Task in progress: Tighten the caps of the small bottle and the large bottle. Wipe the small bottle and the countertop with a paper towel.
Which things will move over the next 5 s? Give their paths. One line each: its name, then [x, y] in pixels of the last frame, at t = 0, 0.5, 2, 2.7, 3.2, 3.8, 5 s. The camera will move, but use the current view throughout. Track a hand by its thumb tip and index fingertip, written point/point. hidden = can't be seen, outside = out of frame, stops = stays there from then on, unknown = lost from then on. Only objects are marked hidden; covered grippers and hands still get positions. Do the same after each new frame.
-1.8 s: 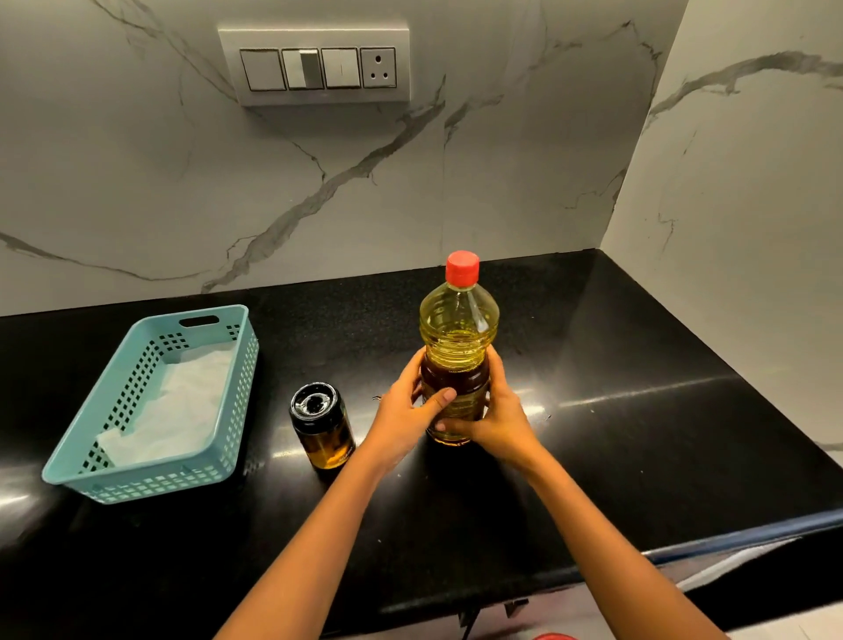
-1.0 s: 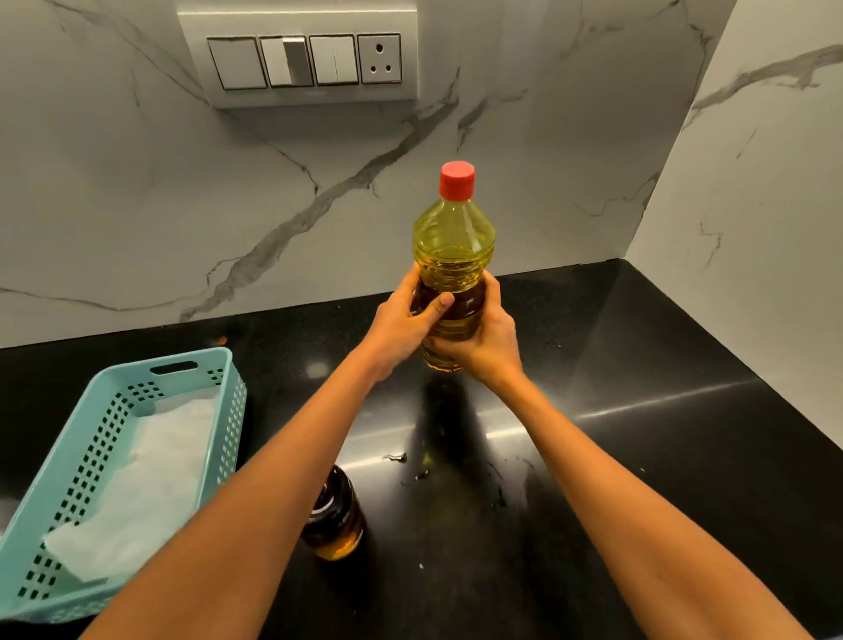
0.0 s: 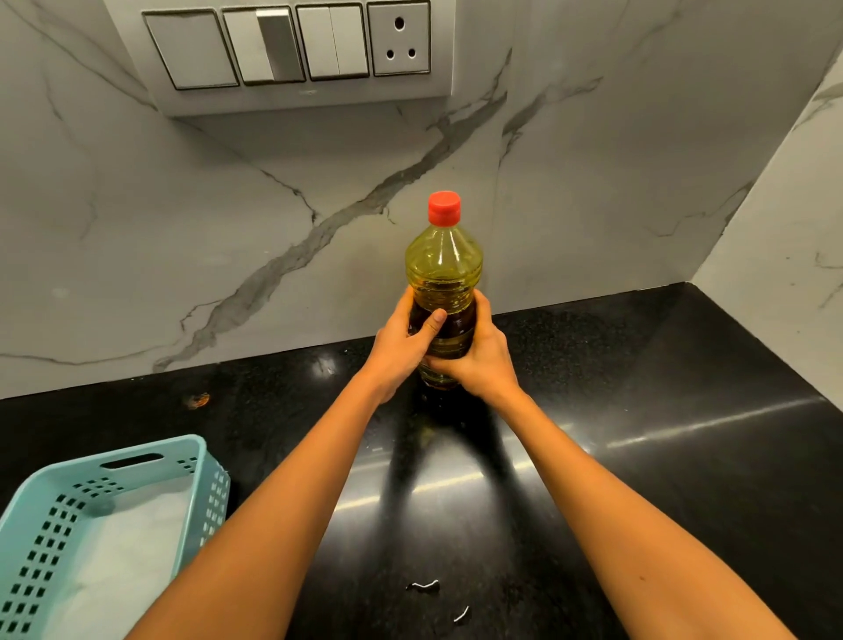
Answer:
white paper towel: [121, 565] [121, 565] [121, 565] [121, 565] [119, 592] [75, 639] outside
left hand: [444, 312]/[434, 281] [459, 374]/[411, 314] outside outside outside outside outside
right hand: [421, 358]/[461, 288] [436, 389]/[505, 302] outside outside outside outside outside

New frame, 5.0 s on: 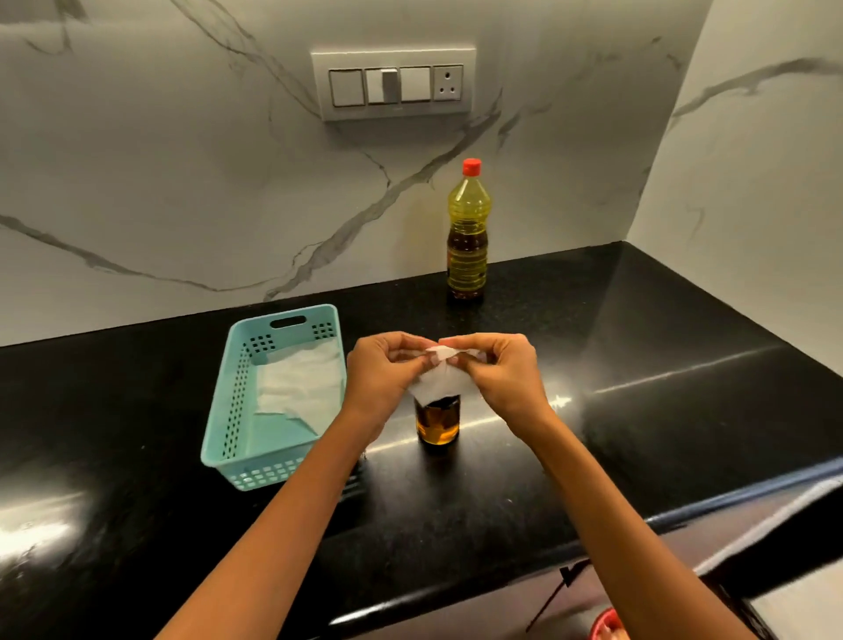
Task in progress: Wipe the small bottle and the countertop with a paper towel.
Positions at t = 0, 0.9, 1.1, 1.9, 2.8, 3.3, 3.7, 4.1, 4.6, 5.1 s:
white paper towel: [440, 373] [451, 402] [447, 444] [449, 409] [459, 387] [461, 409] [451, 390] [452, 382] [449, 408] [432, 400]
left hand: [435, 355]/[434, 342] [439, 377]/[449, 366] [441, 379]/[448, 368] [438, 370]/[449, 367] [438, 374]/[445, 366] [435, 376]/[441, 369] [432, 374]/[443, 366] [429, 384]/[451, 369] [433, 377]/[445, 368] [427, 377]/[446, 371]
right hand: [457, 359]/[447, 337] [455, 411]/[457, 384] [461, 434]/[454, 432] [453, 418]/[458, 382] [469, 404]/[457, 386] [466, 404]/[469, 403] [464, 387]/[459, 375] [467, 390]/[465, 364] [457, 411]/[454, 403] [450, 403]/[433, 388]

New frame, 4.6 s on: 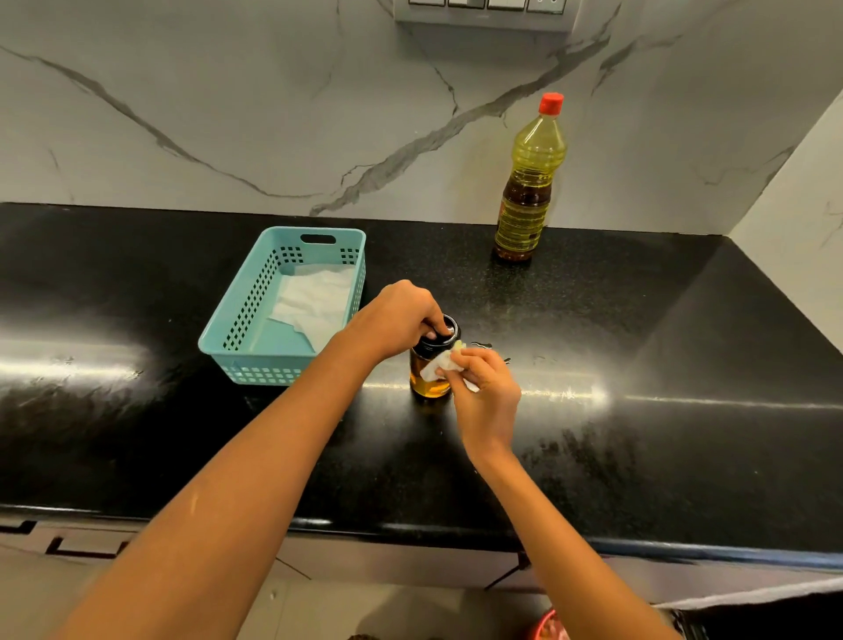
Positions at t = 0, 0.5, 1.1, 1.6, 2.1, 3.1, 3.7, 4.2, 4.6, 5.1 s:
white paper towel: [445, 364] [425, 351] [414, 372] [424, 385] [435, 398] [448, 392] [452, 379] [457, 351] [456, 364] [458, 352]
right hand: [447, 368]/[447, 360] [437, 358]/[426, 338] [417, 394]/[411, 377] [409, 410]/[408, 403] [443, 405]/[444, 401] [464, 372]/[457, 364] [465, 374]/[464, 360] [465, 352]/[465, 330] [464, 358]/[459, 336] [461, 348]/[446, 322]

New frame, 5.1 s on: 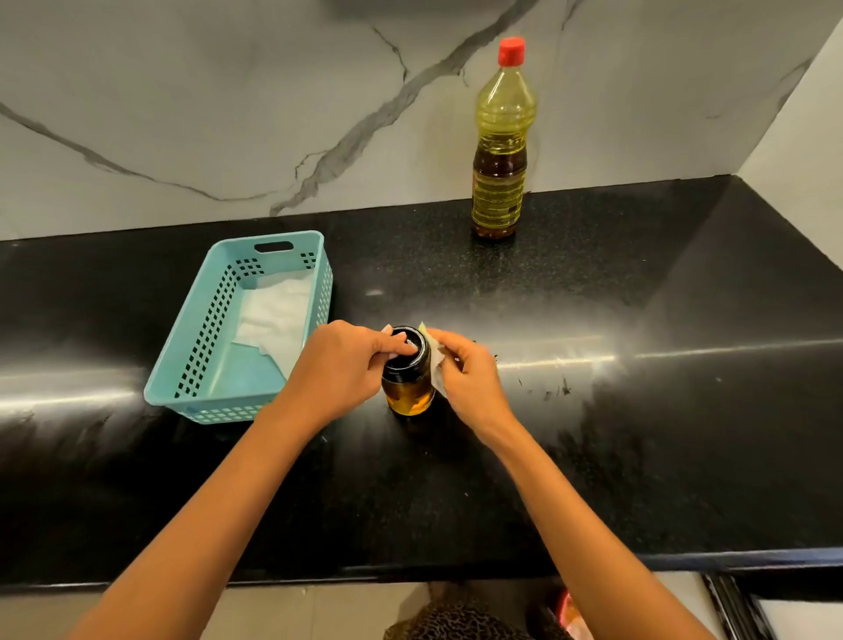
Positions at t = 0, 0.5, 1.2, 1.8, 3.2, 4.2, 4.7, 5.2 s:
small glass oil bottle with black cap: [407, 372] [408, 365] [407, 350] [412, 345] [412, 342] [404, 371] stops
white paper towel: [436, 360] [440, 364] [440, 366] [422, 341] [442, 366] [419, 390] [430, 371] [375, 358]
left hand: [395, 342]/[414, 340] [397, 342]/[411, 343] [384, 355]/[413, 344] [394, 348]/[413, 351] [393, 347]/[415, 348] [391, 336]/[414, 332] stops
right hand: [438, 356]/[419, 328] [440, 363]/[411, 334] [441, 367]/[400, 345] [444, 356]/[390, 330] [432, 370]/[398, 344] [427, 392]/[435, 361] [420, 423]/[409, 372] [377, 416]/[357, 371]

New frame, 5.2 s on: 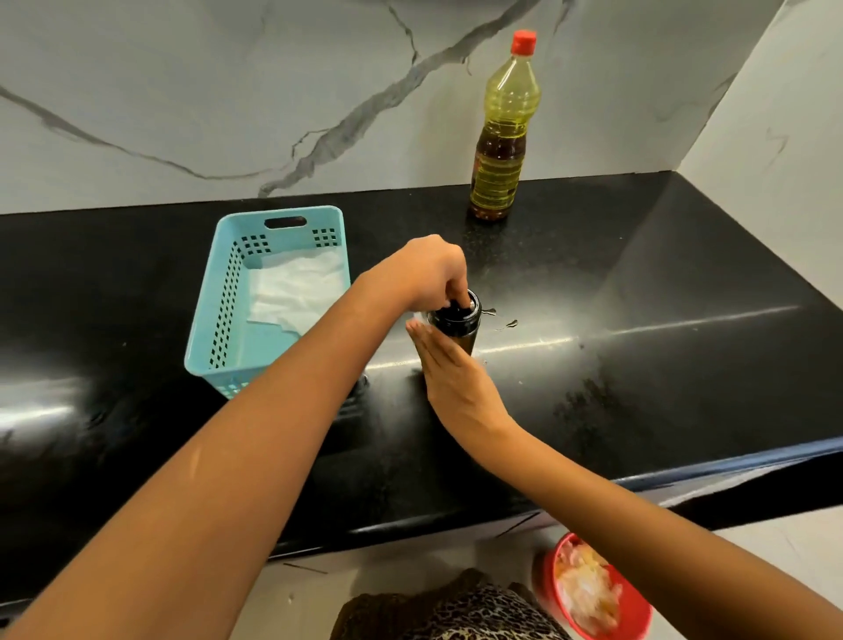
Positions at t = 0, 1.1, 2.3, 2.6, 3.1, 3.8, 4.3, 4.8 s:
small glass oil bottle with black cap: [454, 330] [453, 333] [463, 277] [512, 163] [548, 80] [551, 84] [562, 73] [601, 75]
white paper towel: [420, 321] [430, 367] [545, 344] [576, 238] [597, 159] [548, 192] [596, 152] [615, 168]
left hand: [447, 297]/[471, 297] [442, 296]/[473, 289] [501, 289]/[464, 238] [564, 172]/[509, 113] [607, 74]/[561, 18] [609, 90]/[571, 5] [621, 75]/[586, 11] [660, 80]/[632, 15]
right hand: [423, 377]/[406, 333] [453, 407]/[438, 383] [554, 338]/[556, 330] [586, 242]/[596, 222] [571, 155]/[551, 112] [521, 159]/[519, 110] [560, 143]/[557, 91] [574, 140]/[562, 96]

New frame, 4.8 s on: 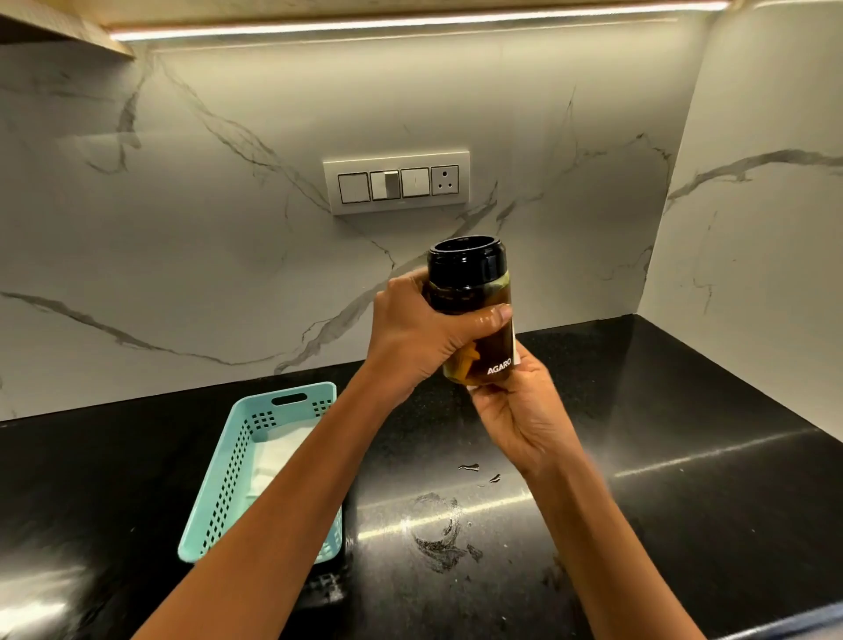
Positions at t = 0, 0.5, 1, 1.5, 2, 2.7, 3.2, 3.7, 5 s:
small glass oil bottle with black cap: [472, 311] [454, 320] [452, 335] [435, 347] [412, 369] stops
white paper towel: [511, 359] [493, 369] [469, 402] [503, 362] [496, 380] [499, 389] [545, 436] [496, 557] [425, 605]
left hand: [505, 315]/[477, 283] [491, 318]/[453, 281] [483, 337]/[445, 294] [462, 345]/[431, 324] [434, 363]/[407, 358] [435, 368]/[398, 355] [427, 468]/[386, 426] [396, 597]/[354, 552] [389, 602]/[355, 556]
right hand: [474, 344]/[464, 314] [491, 373]/[485, 332] [451, 395]/[433, 375] [500, 366]/[493, 355] [497, 373]/[492, 367] [495, 391]/[498, 379] [541, 438]/[537, 426] [491, 596]/[484, 550] outside/[417, 616]

